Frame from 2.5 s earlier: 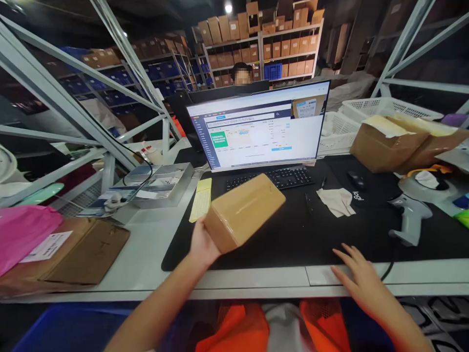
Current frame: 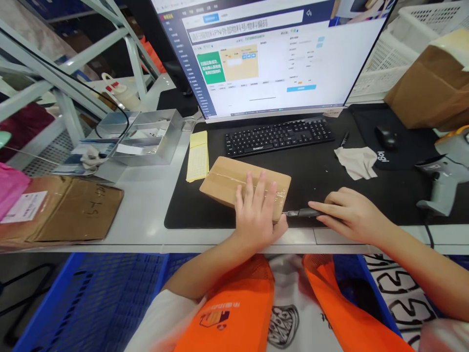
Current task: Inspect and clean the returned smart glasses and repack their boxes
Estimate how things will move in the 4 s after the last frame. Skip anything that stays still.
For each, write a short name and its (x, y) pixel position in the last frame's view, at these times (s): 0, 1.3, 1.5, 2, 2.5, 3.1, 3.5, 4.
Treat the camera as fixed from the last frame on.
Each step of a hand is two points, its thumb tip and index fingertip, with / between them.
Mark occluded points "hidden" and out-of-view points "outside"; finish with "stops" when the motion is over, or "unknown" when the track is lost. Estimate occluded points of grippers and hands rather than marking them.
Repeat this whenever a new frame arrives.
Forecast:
small brown cardboard box: (245, 188) (179, 227) (194, 210) (235, 189) (229, 181) (230, 183) (234, 186) (249, 179)
black utility knife: (303, 212) (232, 179) (242, 188) (297, 203) (286, 195) (310, 137) (277, 188) (250, 171)
left hand: (282, 214)/(277, 181) (125, 230)/(130, 223) (148, 201)/(161, 198) (197, 164)/(196, 152) (264, 196)/(263, 178) (267, 201)/(266, 182) (205, 193)/(183, 167) (239, 207)/(238, 195)
right hand: (321, 215)/(308, 205) (226, 172)/(229, 182) (246, 187)/(246, 191) (309, 204)/(303, 197) (301, 197)/(295, 188) (316, 143)/(316, 136) (286, 199)/(279, 202) (274, 177)/(272, 171)

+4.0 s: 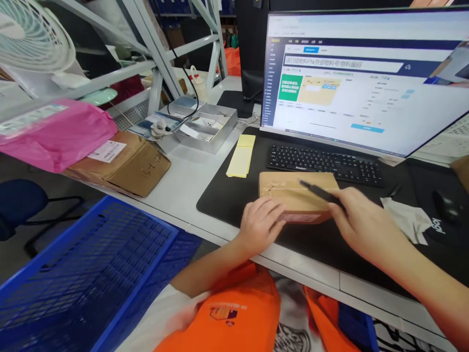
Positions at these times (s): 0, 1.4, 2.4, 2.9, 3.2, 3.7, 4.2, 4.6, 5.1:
small brown cardboard box: (299, 197) (286, 194) (290, 197) (291, 196) (290, 195) (292, 194) (299, 198) stops
black utility knife: (321, 193) (270, 197) (292, 200) (271, 200) (276, 196) (339, 200) (349, 199) (406, 218) (406, 218)
left hand: (280, 219)/(284, 207) (279, 223)/(283, 206) (280, 223)/(284, 206) (280, 225)/(283, 206) (281, 225)/(284, 206) (279, 227)/(284, 208) (293, 190)/(304, 170) (293, 190)/(312, 179) (286, 158)/(293, 162)
right hand: (329, 204)/(324, 197) (297, 213)/(284, 194) (317, 214)/(305, 196) (292, 214)/(281, 197) (300, 213)/(289, 194) (367, 222)/(360, 199) (346, 194)/(337, 183) (327, 200)/(330, 178) (340, 220)/(329, 213)

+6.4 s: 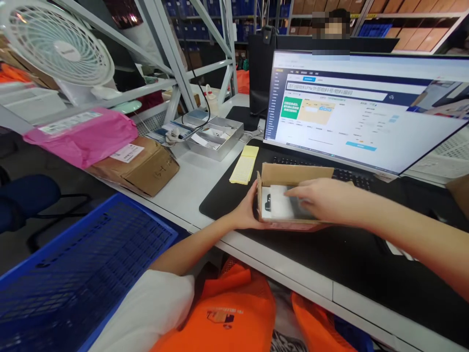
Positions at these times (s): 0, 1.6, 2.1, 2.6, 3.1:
small brown cardboard box: (295, 199) (204, 170) stops
frosted plastic bag with dark item: (290, 203) (342, 170) (351, 159) (334, 177) (327, 199)
left hand: (269, 231)/(257, 178) (213, 204)/(185, 189) (321, 137)/(325, 143) (328, 160)/(325, 160) (335, 189)/(330, 189)
right hand: (305, 199)/(289, 197) (390, 150)/(394, 154) (405, 159)/(402, 163) (410, 175)/(407, 165) (356, 190)/(355, 199)

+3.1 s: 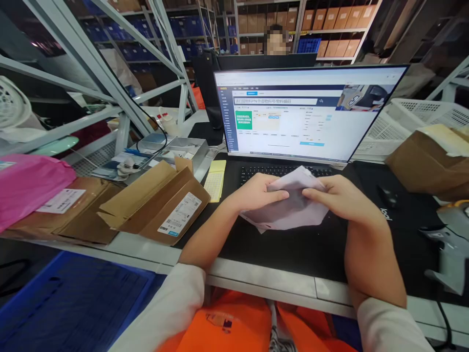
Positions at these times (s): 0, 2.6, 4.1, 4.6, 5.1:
frosted plastic bag with dark item: (291, 201) (299, 149) (312, 153) (309, 156) (295, 165)
left hand: (289, 195)/(287, 193) (228, 139)/(237, 141) (224, 146)/(238, 159) (231, 148)/(236, 150) (223, 143)/(225, 146)
right hand: (304, 192)/(309, 199) (379, 154)/(371, 174) unknown

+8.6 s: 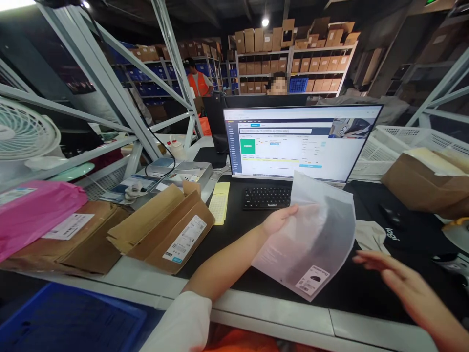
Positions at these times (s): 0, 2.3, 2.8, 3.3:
small brown cardboard box: (166, 227) (188, 229) (166, 235) (271, 216)
left hand: (298, 208)/(317, 209) (138, 238)/(133, 236) (169, 250)/(118, 237) (244, 258)/(211, 212)

